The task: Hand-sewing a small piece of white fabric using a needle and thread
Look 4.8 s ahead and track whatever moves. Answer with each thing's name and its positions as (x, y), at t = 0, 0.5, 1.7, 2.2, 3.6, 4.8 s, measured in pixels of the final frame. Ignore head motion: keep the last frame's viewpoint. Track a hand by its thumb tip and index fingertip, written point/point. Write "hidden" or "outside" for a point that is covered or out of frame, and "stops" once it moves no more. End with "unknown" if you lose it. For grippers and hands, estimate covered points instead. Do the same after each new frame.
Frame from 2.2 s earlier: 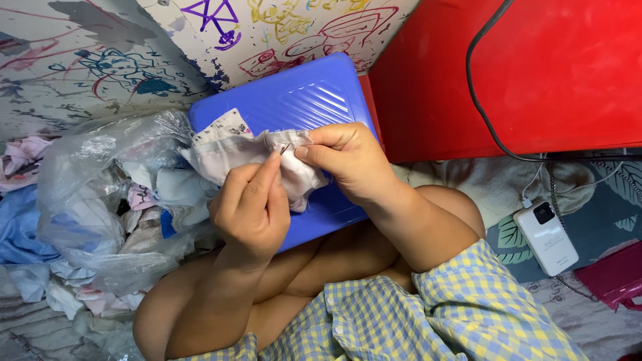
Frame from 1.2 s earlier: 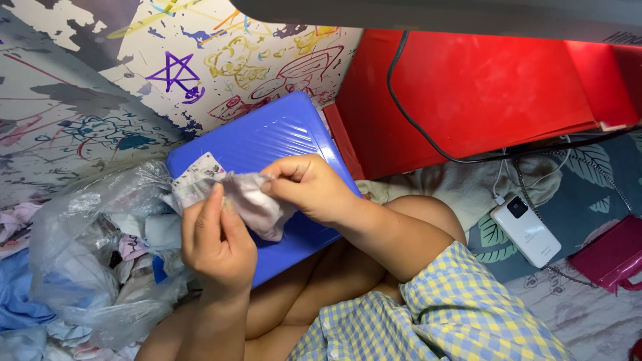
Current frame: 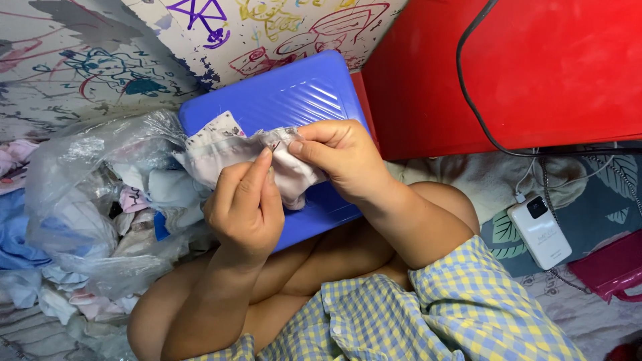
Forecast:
small white fabric piece: (256, 152) (255, 152) (252, 152) (263, 168) (263, 161) (270, 161)
needle-tipped sewing tool: (273, 147) (271, 148) (266, 148) (247, 169) (254, 178) (260, 175)
left hand: (265, 166)/(269, 150) (264, 165)/(269, 149) (261, 166)/(264, 148) (244, 171)/(239, 149) (263, 171)/(263, 167) (260, 181)/(257, 156)
right hand: (296, 149)/(289, 143) (298, 146)/(291, 140) (294, 152)/(285, 147) (291, 155)/(281, 150) (283, 182)/(280, 175) (288, 156)/(290, 162)

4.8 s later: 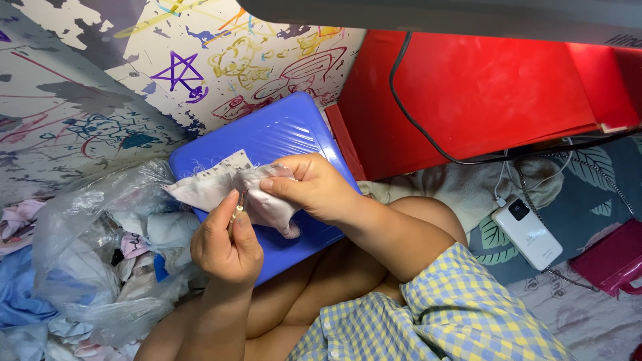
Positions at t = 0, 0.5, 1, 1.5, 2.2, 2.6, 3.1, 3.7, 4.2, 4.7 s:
needle-tipped sewing tool: (239, 206) (239, 204) (243, 193) (245, 191) (248, 188) (248, 188) (248, 185) (249, 185) (232, 184) (249, 185)
left hand: (240, 211)/(236, 189) (242, 209)/(237, 191) (244, 206)/(241, 187) (247, 205)/(242, 186) (247, 203)/(244, 188) (246, 203)/(245, 188) (246, 202)/(246, 186) (247, 201)/(248, 186) (230, 199)/(224, 183) (245, 200)/(247, 187)

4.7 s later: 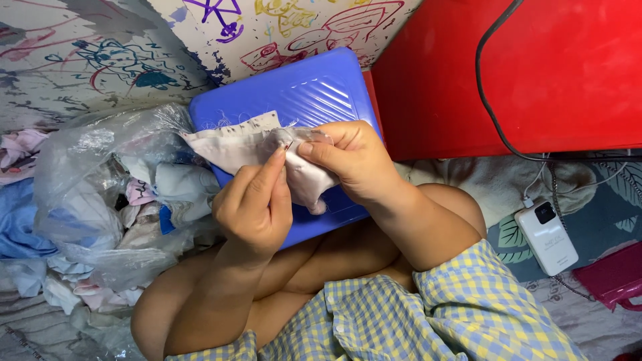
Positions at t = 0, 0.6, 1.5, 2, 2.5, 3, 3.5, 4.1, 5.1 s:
small white fabric piece: (269, 148) (274, 154) (266, 143) (273, 158) (289, 155) stops
needle-tipped sewing tool: (286, 147) (284, 146) (281, 143) (240, 135) (291, 142) (278, 144) (281, 142) stops
left hand: (279, 163)/(285, 149) (251, 157)/(248, 139) (275, 161)/(279, 145) (244, 150)/(240, 129) (284, 158)/(290, 143) (273, 155)/(277, 138) (274, 156)/(278, 139) stops
right hand: (307, 149)/(305, 156) (306, 146)/(301, 148) (304, 147)/(306, 156) (297, 155)/(289, 150) (301, 146)/(303, 147) stops

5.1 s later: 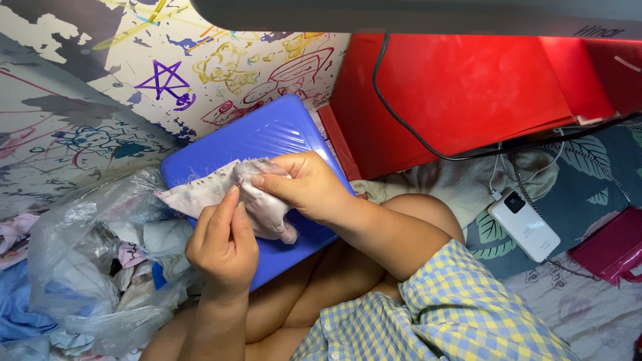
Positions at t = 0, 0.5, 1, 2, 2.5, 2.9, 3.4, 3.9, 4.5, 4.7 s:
needle-tipped sewing tool: (239, 187) (234, 188) (235, 188) (233, 187) (235, 185) (238, 186) (237, 185) (228, 191) (234, 187) (201, 200)
left hand: (236, 201)/(236, 186) (232, 202)/(232, 186) (233, 201)/(233, 185) (233, 200)/(232, 186) (234, 203)/(232, 187) (234, 202)/(235, 188) (235, 203)/(234, 188) (225, 206)/(220, 189) (231, 203)/(231, 188) (206, 209)/(197, 189)

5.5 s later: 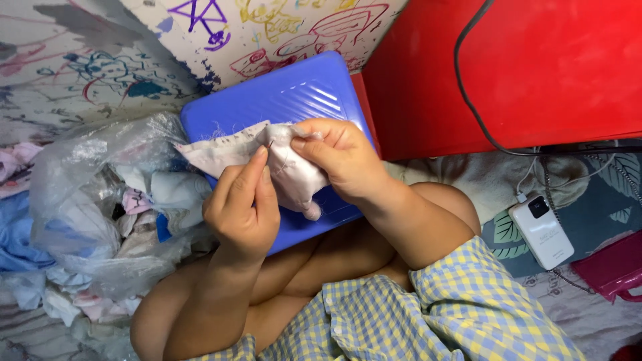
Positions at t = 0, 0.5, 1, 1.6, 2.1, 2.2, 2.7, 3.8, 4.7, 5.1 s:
right hand: (297, 141)/(292, 138) (283, 160)/(284, 153) (290, 142)/(291, 141) (285, 148)/(294, 154) (284, 148)/(293, 155) (283, 148)/(293, 157) (282, 154)/(289, 161) (286, 145)/(293, 152) stops

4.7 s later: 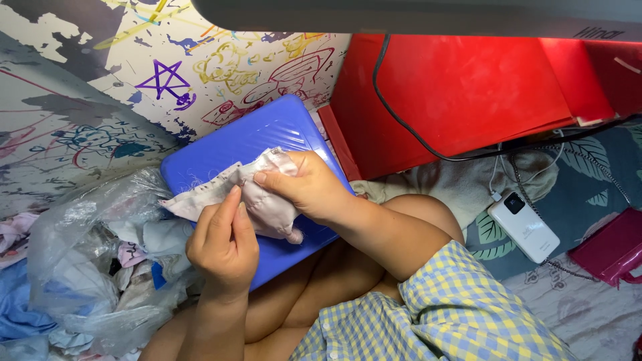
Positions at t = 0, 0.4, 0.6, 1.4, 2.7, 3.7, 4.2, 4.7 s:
needle-tipped sewing tool: (241, 186) (233, 188) (244, 186) (229, 186) (223, 218) (242, 195) (239, 193) (233, 193)
left hand: (238, 199)/(238, 186) (231, 201)/(231, 186) (240, 200)/(241, 188) (228, 201)/(226, 185) (238, 203)/(233, 204) (237, 211)/(238, 195) (238, 210)/(237, 194) (228, 210)/(226, 194)
right hand: (254, 178)/(262, 183) (253, 179)/(262, 185) (254, 176)/(262, 183) (254, 184)/(260, 190) (247, 212)/(255, 207) (259, 180)/(261, 180) (255, 181)/(260, 184) (253, 197)/(258, 196)

